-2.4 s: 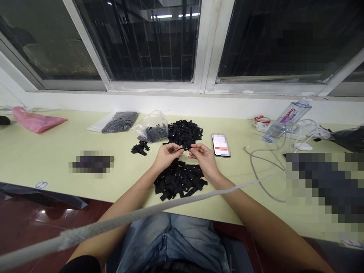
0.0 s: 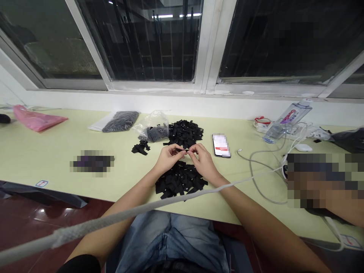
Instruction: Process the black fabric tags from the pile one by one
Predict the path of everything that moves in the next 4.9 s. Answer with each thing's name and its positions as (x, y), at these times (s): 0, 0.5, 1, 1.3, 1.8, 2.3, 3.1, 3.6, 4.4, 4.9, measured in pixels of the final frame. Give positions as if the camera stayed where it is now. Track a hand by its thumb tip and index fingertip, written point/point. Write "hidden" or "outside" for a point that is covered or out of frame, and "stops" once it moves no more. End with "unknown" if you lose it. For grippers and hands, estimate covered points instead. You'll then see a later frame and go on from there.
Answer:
left hand: (187, 153)/(184, 151) (186, 152)/(184, 152) (185, 151)/(184, 150) (177, 143)/(177, 146) (184, 150)/(185, 151) (186, 154)/(187, 153) (185, 153)/(187, 156) (186, 155)/(188, 155) (184, 156)/(185, 158) (186, 153)/(187, 150)

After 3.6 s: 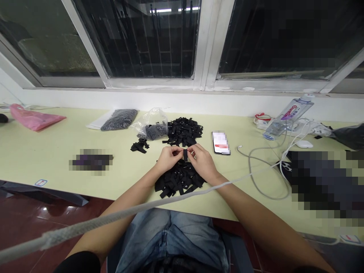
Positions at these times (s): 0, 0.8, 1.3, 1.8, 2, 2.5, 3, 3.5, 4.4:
black fabric tag: (185, 155) (186, 155) (187, 151) (185, 152) (184, 153) (179, 121) hidden hidden hidden
black fabric tag: hidden hidden hidden hidden hidden hidden (178, 157) (184, 149) (187, 150)
left hand: (185, 153)/(187, 153) (183, 153)/(184, 156) (185, 150)/(186, 147) (184, 149)/(185, 146) (185, 151)/(186, 148) (179, 122)/(179, 119) (173, 159)/(178, 157) (183, 150)/(181, 153) (185, 152)/(188, 153)
right hand: (189, 152)/(188, 153) (190, 152)/(187, 153) (188, 151)/(189, 153) (185, 152)/(187, 156) (186, 150)/(186, 153) (189, 152)/(184, 151) (182, 159)/(180, 156) (187, 151)/(184, 145) (189, 151)/(187, 152)

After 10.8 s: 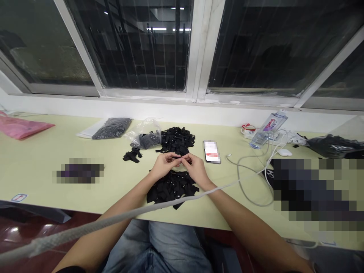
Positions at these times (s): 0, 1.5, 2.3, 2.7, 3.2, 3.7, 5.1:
left hand: (182, 160)/(181, 158) (180, 159)/(179, 162) (181, 161)/(178, 166) (180, 161)/(178, 165) (178, 156)/(174, 161) (177, 155)/(176, 150) (177, 154)/(178, 150)

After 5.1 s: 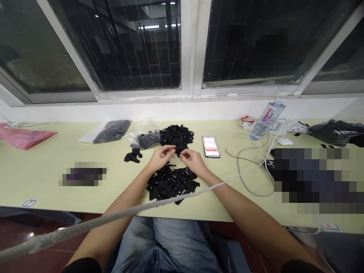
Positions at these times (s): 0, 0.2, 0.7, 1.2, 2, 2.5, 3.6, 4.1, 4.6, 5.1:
left hand: (175, 152)/(176, 148) (178, 155)/(178, 155) (179, 156)/(178, 156) (179, 155)/(177, 155) (181, 156)/(182, 158) (179, 155)/(180, 158) (179, 158)/(181, 160) stops

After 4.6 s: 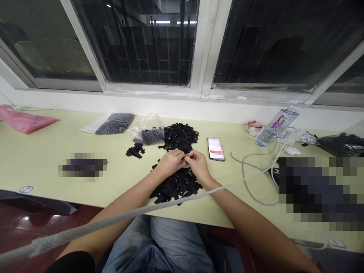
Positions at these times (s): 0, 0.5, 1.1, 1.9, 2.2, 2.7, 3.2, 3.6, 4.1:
left hand: (185, 159)/(183, 162) (186, 159)/(183, 161) (185, 155)/(185, 157) (184, 154)/(185, 157) (183, 153)/(183, 156) (182, 152)/(183, 155) (185, 154)/(186, 151) (185, 154)/(186, 152) (183, 155)/(183, 156)

